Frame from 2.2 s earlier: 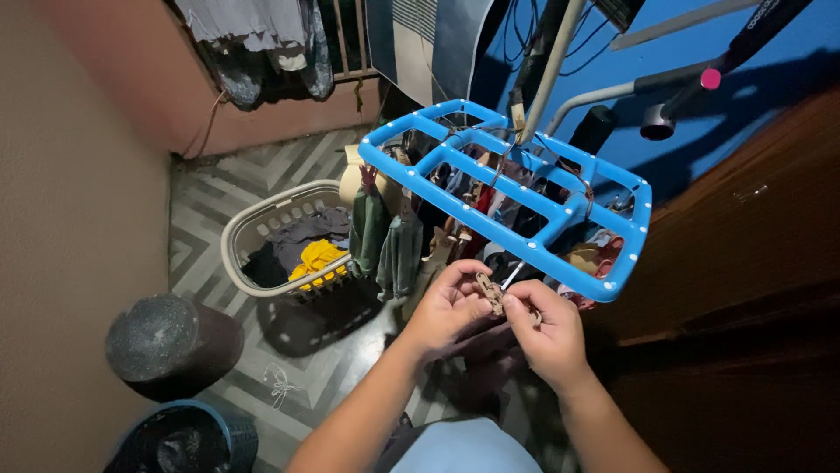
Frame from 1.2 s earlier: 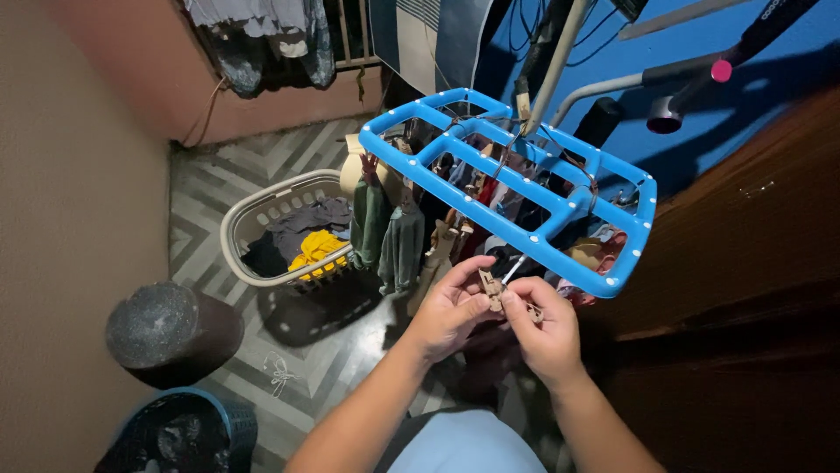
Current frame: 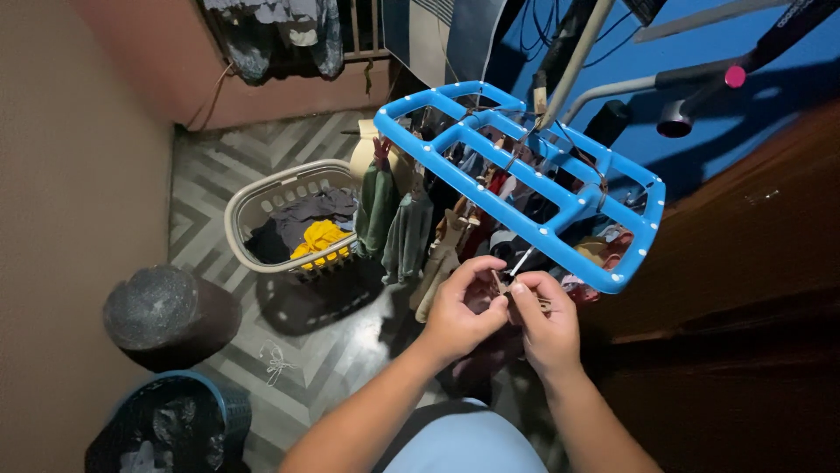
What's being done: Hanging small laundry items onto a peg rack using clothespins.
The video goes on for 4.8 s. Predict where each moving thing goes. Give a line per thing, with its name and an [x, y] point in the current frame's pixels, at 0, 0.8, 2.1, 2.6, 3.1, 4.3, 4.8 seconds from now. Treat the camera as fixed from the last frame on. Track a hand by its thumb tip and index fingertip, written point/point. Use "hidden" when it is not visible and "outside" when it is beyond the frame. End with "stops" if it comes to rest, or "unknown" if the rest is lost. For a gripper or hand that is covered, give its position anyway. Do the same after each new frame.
broken beige clothespin piece: [500, 284] [503, 289] [523, 270] [522, 272] [532, 290] [369, 356] outside
beige clothespin half: [542, 305] [543, 306] [560, 295] [569, 301] [571, 305] [400, 355] hidden
left hand: [505, 303]/[503, 267] [501, 311]/[511, 274] [517, 282]/[529, 261] [522, 287]/[524, 263] [526, 303]/[525, 277] [371, 371]/[362, 347] outside
right hand: [518, 288]/[512, 289] [518, 293]/[516, 300] [534, 282]/[531, 280] [545, 280]/[545, 272] [544, 285]/[543, 278] [400, 365]/[397, 350] outside

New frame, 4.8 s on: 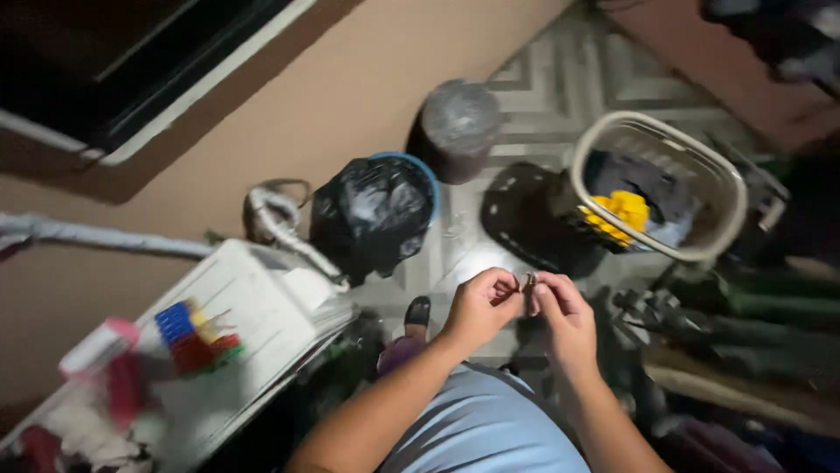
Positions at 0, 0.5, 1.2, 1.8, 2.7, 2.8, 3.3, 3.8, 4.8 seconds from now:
broken beige clothespin piece: [529, 282] [423, 202] hidden hidden hidden hidden hidden hidden hidden
beige clothespin: [217, 325] [217, 325] [217, 325] [232, 290] [389, 286] [412, 284] [461, 279] [468, 289] [462, 297]
left hand: [521, 295]/[520, 287] [408, 240]/[395, 225] [314, 240]/[307, 235] [232, 312]/[217, 304] [408, 296]/[386, 271] [429, 296]/[408, 269] [470, 286]/[460, 267] [475, 291]/[465, 275] [473, 307]/[455, 290]
right hand: [540, 288]/[532, 280] [423, 203]/[427, 211] [361, 167]/[361, 168] [252, 291]/[235, 278] [406, 283]/[393, 270] [428, 284]/[418, 271] [473, 291]/[472, 277] [478, 288]/[482, 283] [472, 305]/[462, 283]

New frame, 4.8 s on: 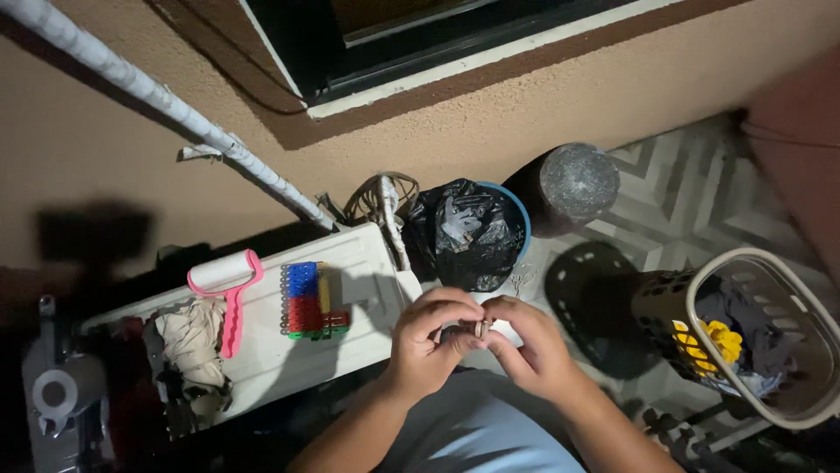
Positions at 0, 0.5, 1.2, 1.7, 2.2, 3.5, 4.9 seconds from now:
beige clothespin: [482, 326] [487, 347] [499, 346] [508, 349] [511, 343] [513, 334] [513, 324]
left hand: [488, 340]/[479, 316] [481, 351]/[482, 328] [487, 346]/[497, 327] [500, 345]/[509, 324] [497, 346]/[506, 328] [507, 343]/[500, 333] [500, 332]/[497, 326]
right hand: [485, 340]/[485, 315] [487, 361]/[485, 356] [517, 346]/[516, 335] [524, 349]/[519, 333] [529, 344]/[521, 338] [518, 344]/[520, 342] [522, 343]/[532, 323]

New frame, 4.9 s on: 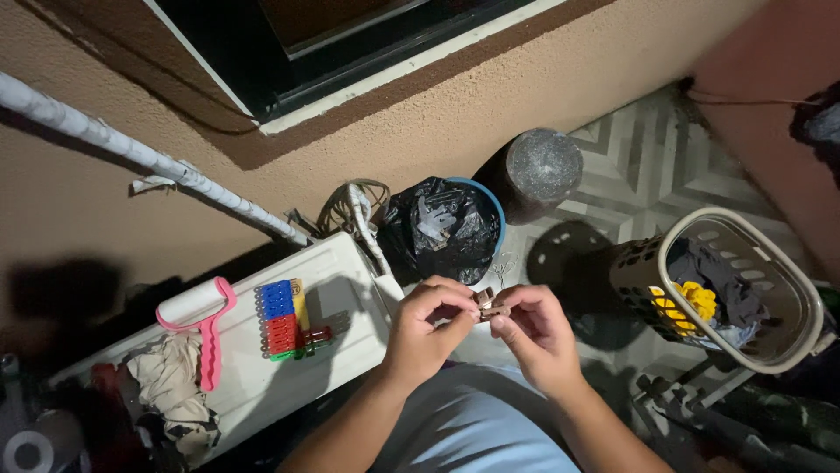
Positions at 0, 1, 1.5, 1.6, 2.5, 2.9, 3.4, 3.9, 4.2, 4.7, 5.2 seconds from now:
beige clothespin: [487, 306] [477, 300] [355, 254] [332, 255] [343, 254] [352, 255] [305, 259] [339, 266] [357, 269] [597, 342] outside
left hand: [475, 315]/[472, 310] [472, 317]/[473, 309] [358, 274]/[351, 271] [337, 272]/[333, 271] [345, 270]/[342, 263] [345, 271]/[342, 264] [303, 273]/[294, 257] [288, 279]/[290, 260] [296, 274]/[300, 261] [525, 313]/[523, 312] outside
right hand: [498, 325]/[506, 305] [490, 320]/[492, 308] [455, 266]/[451, 253] [411, 269]/[409, 261] [349, 267]/[345, 256] [356, 270]/[355, 259] [351, 256]/[358, 253] [332, 276]/[342, 264] [359, 282]/[357, 266] [587, 355]/[591, 344] outside

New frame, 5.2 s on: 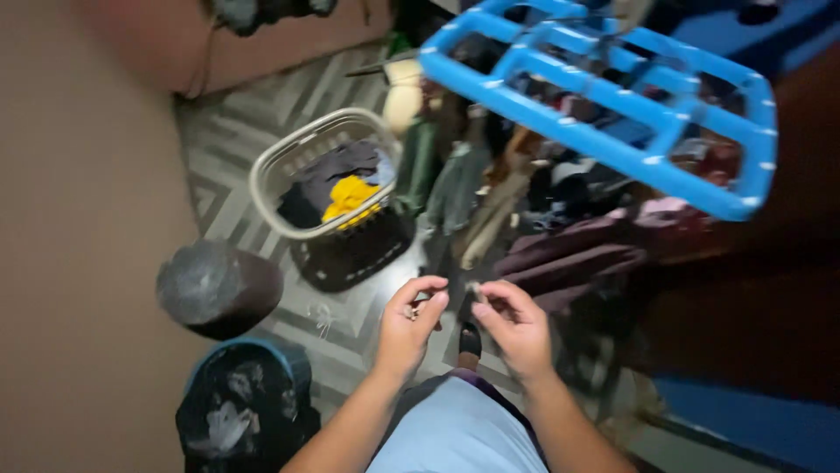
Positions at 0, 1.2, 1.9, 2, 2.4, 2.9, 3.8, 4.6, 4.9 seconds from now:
beige clothespin half: [413, 311] [541, 236] [531, 247] [532, 247] [531, 247] [528, 250] [538, 245] stops
beige clothespin: [478, 292] [604, 242] [606, 240] [606, 241] [604, 241] [577, 241] [589, 237] stops
left hand: [443, 297]/[445, 283] [582, 225]/[583, 215] [578, 236]/[577, 221] [577, 237]/[577, 222] [577, 235]/[578, 217] [572, 236]/[572, 218] [576, 235]/[580, 221] [582, 239]/[582, 221] [580, 242]/[577, 226]
right hand: [478, 310]/[482, 293] [597, 256]/[611, 232] [590, 248]/[617, 227] [588, 248]/[617, 226] [588, 249]/[617, 225] [574, 259]/[578, 248] [600, 251]/[587, 234] [601, 252]/[584, 224] [591, 261]/[582, 231]

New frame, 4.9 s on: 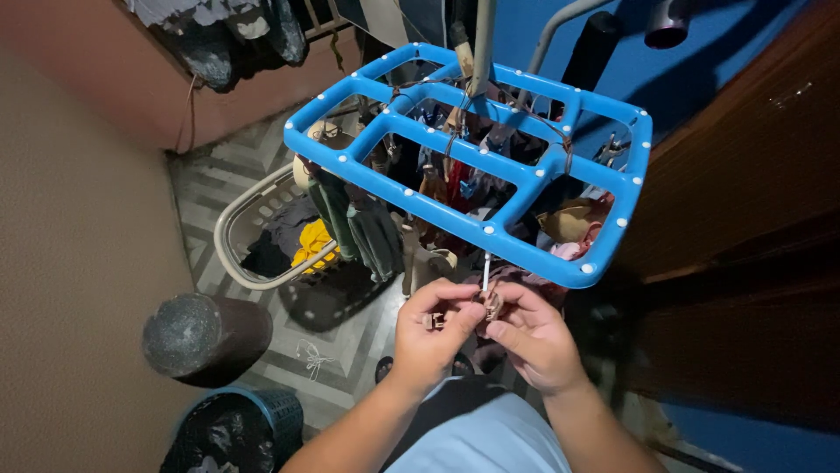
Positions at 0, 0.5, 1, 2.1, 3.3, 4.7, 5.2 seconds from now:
beige clothespin half: [434, 321] [427, 316] [430, 311] [425, 313] [426, 313] [463, 302] [470, 301]
left hand: [477, 312]/[475, 295] [468, 307]/[466, 291] [467, 302]/[463, 289] [469, 309]/[464, 290] [468, 304]/[473, 286] [462, 314]/[451, 301] [472, 314]/[463, 300]
right hand: [495, 327]/[488, 296] [485, 330]/[492, 301] [489, 337]/[492, 314] [491, 308]/[508, 298] [493, 303]/[485, 294] stops

